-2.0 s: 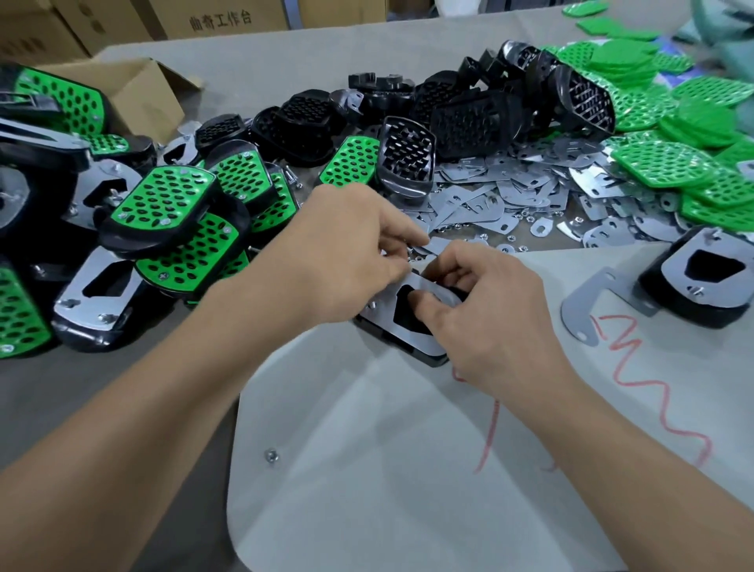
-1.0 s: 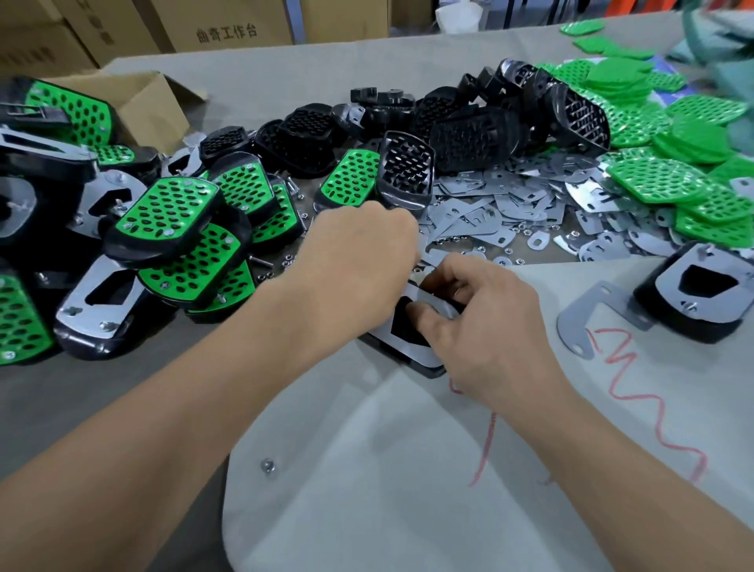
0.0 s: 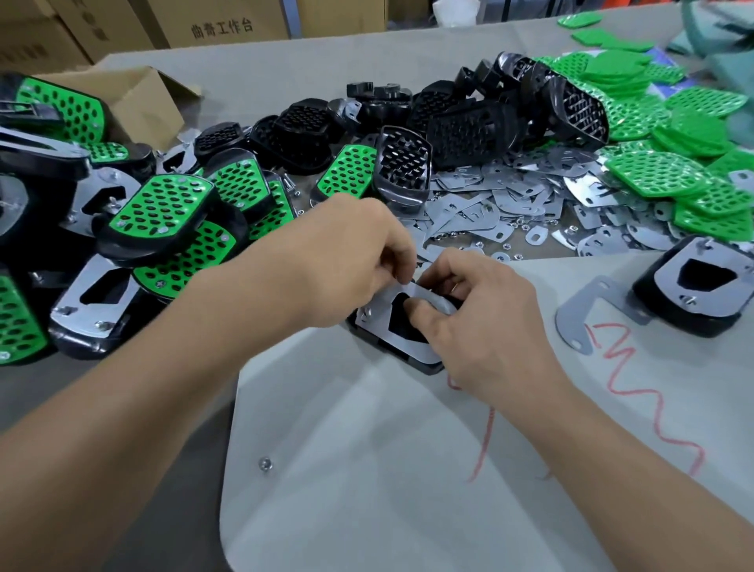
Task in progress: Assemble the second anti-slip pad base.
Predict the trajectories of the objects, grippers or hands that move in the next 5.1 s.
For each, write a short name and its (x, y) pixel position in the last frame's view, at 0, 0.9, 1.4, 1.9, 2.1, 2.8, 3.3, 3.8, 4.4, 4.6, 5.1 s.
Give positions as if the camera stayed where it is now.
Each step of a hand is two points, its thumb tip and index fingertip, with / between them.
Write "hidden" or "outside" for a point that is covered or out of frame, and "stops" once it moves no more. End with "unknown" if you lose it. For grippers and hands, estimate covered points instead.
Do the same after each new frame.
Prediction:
black pad base with silver metal plate: (403, 322) (404, 321) (406, 322) (403, 322) (405, 321) (405, 323) (404, 321) (402, 313) (398, 310) (400, 309) (387, 317)
left hand: (379, 270)/(404, 279) (425, 254)/(381, 271) (377, 277)/(393, 269) (380, 281)/(403, 276) (396, 272)/(371, 272) (404, 242)/(406, 234) (358, 264)/(408, 220) (386, 318)/(377, 338) (371, 293)/(372, 262) (374, 291)/(368, 240) (387, 287)/(389, 233)
right hand: (410, 297)/(421, 292) (409, 295)/(426, 294) (410, 294)/(423, 293) (408, 295)/(420, 292) (408, 295)/(422, 293) (407, 295)/(421, 291) (410, 295)/(421, 290) (417, 288)/(428, 290) (431, 281)/(435, 298) (419, 286)/(426, 296) (410, 291)/(419, 309)

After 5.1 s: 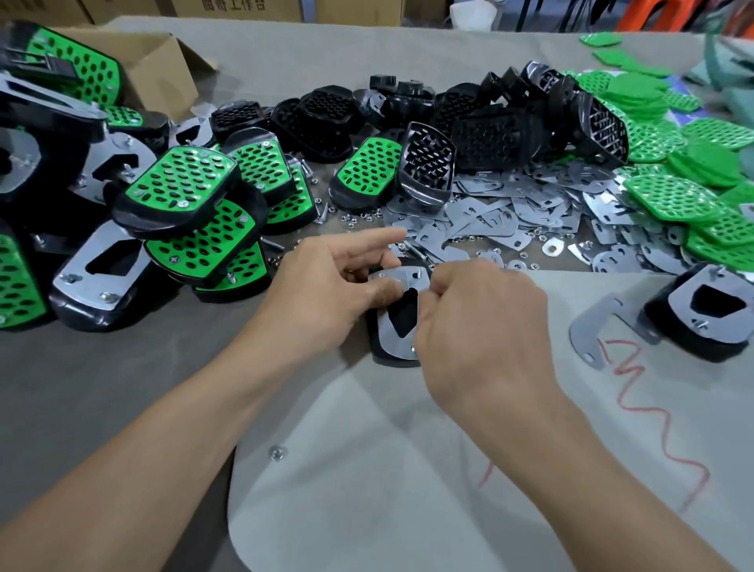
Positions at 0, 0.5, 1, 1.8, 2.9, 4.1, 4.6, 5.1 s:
left hand: (407, 284)/(413, 230) (408, 277)/(409, 245) (410, 275)/(408, 247) (409, 281)/(400, 254) (408, 277)/(401, 255) (407, 276)/(395, 258) (417, 280)/(401, 259) (415, 280)/(402, 260)
right hand: (431, 291)/(441, 310) (530, 244)/(515, 255) (507, 238)/(463, 246) (373, 212)/(368, 216) (432, 246)/(433, 236) (425, 251)/(450, 273) (420, 253)/(443, 272) (438, 230)/(456, 277)

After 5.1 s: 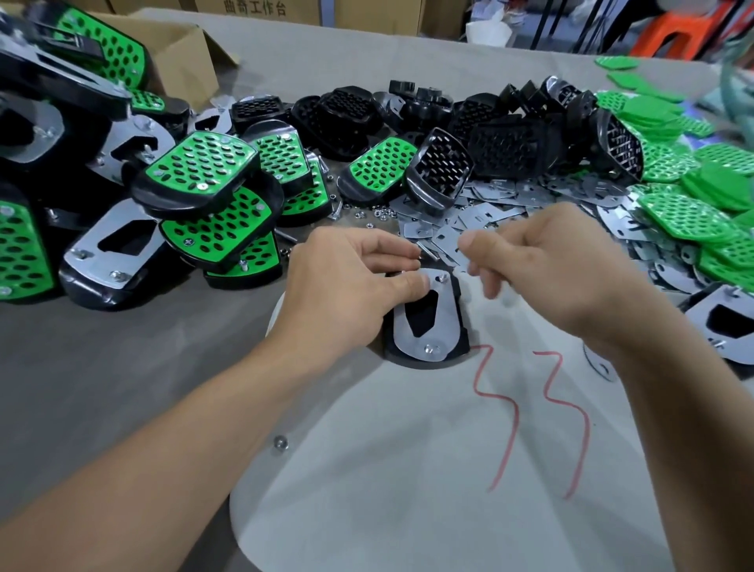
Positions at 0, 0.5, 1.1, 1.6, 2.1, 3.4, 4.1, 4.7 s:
left hand: (430, 280)/(417, 259) (435, 284)/(423, 262) (429, 284)/(416, 263) (426, 282)/(414, 262) (429, 279)/(414, 262) (431, 279)/(415, 263) (433, 284)/(412, 258) (392, 303)/(416, 250)
right hand: (457, 230)/(472, 280) (468, 214)/(473, 281) (460, 268)/(440, 270) (444, 259)/(436, 268) (443, 269)/(426, 266) (476, 269)/(478, 299) (404, 228)/(387, 226) (450, 209)/(434, 214)

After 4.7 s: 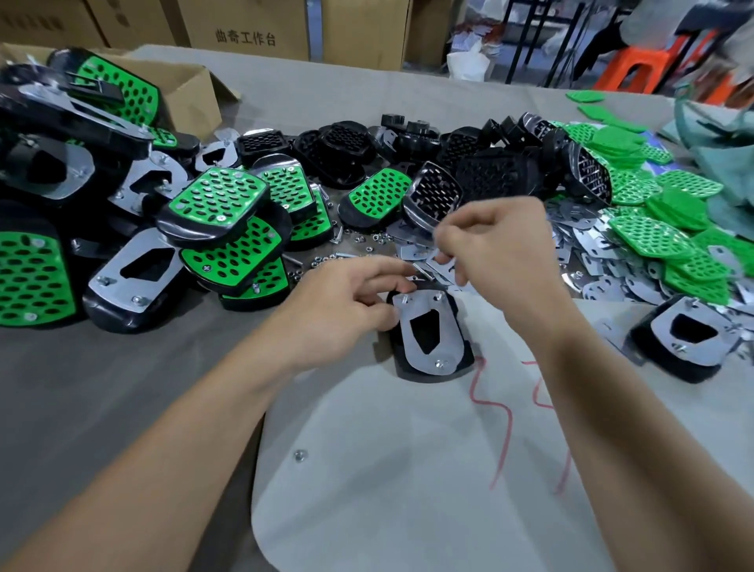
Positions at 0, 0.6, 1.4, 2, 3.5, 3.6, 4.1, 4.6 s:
left hand: (394, 320)/(413, 271) (397, 321)/(418, 272) (400, 321)/(399, 271) (400, 322)/(399, 268) (404, 324)/(403, 259) (404, 323)/(403, 260) (406, 323)/(404, 264) (411, 327)/(405, 266)
right hand: (444, 234)/(429, 239) (419, 294)/(412, 280) (403, 299)/(411, 302) (442, 286)/(412, 288) (453, 300)/(436, 316) (451, 298)/(418, 305) (454, 299)/(433, 313) (457, 311)/(403, 296)

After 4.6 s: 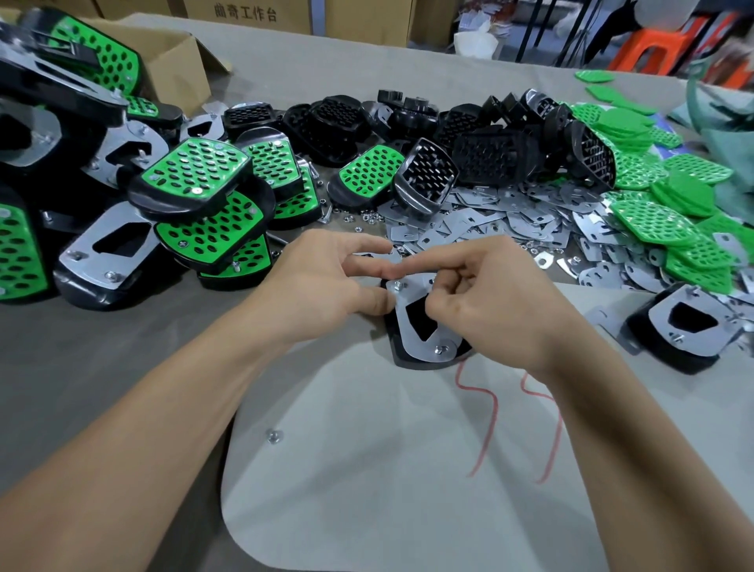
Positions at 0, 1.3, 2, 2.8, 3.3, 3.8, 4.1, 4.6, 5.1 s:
left hand: (396, 310)/(393, 247) (392, 306)/(394, 253) (393, 302)/(396, 253) (401, 303)/(401, 252) (418, 279)/(419, 253) (400, 272)/(417, 272) (418, 303)/(419, 257) (404, 296)/(420, 265) (403, 287)/(423, 264)
right hand: (444, 294)/(388, 277) (428, 303)/(386, 296) (416, 295)/(389, 282) (404, 291)/(395, 270) (418, 222)/(395, 228) (409, 240)/(397, 246) (435, 232)/(425, 239) (449, 252)/(434, 254) (479, 288)/(460, 278)

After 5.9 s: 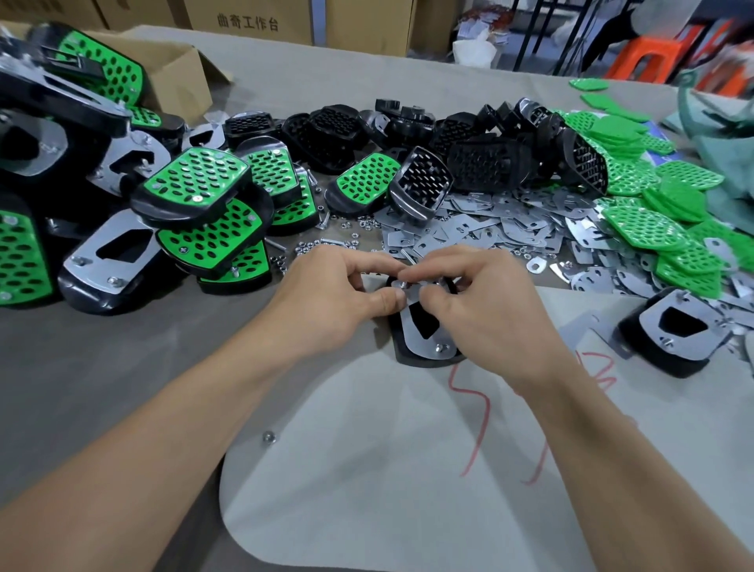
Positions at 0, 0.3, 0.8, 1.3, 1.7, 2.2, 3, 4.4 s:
left hand: (413, 289)/(418, 266) (417, 290)/(417, 266) (411, 297)/(411, 286) (406, 298)/(409, 293) (414, 307)/(419, 286) (412, 305)/(415, 286) stops
right hand: (425, 287)/(398, 279) (437, 280)/(408, 272) (409, 262)/(407, 268) (401, 280)/(389, 281) (403, 274)/(412, 276) (410, 268)/(414, 272) (404, 272)/(415, 282) (408, 271)/(414, 279)

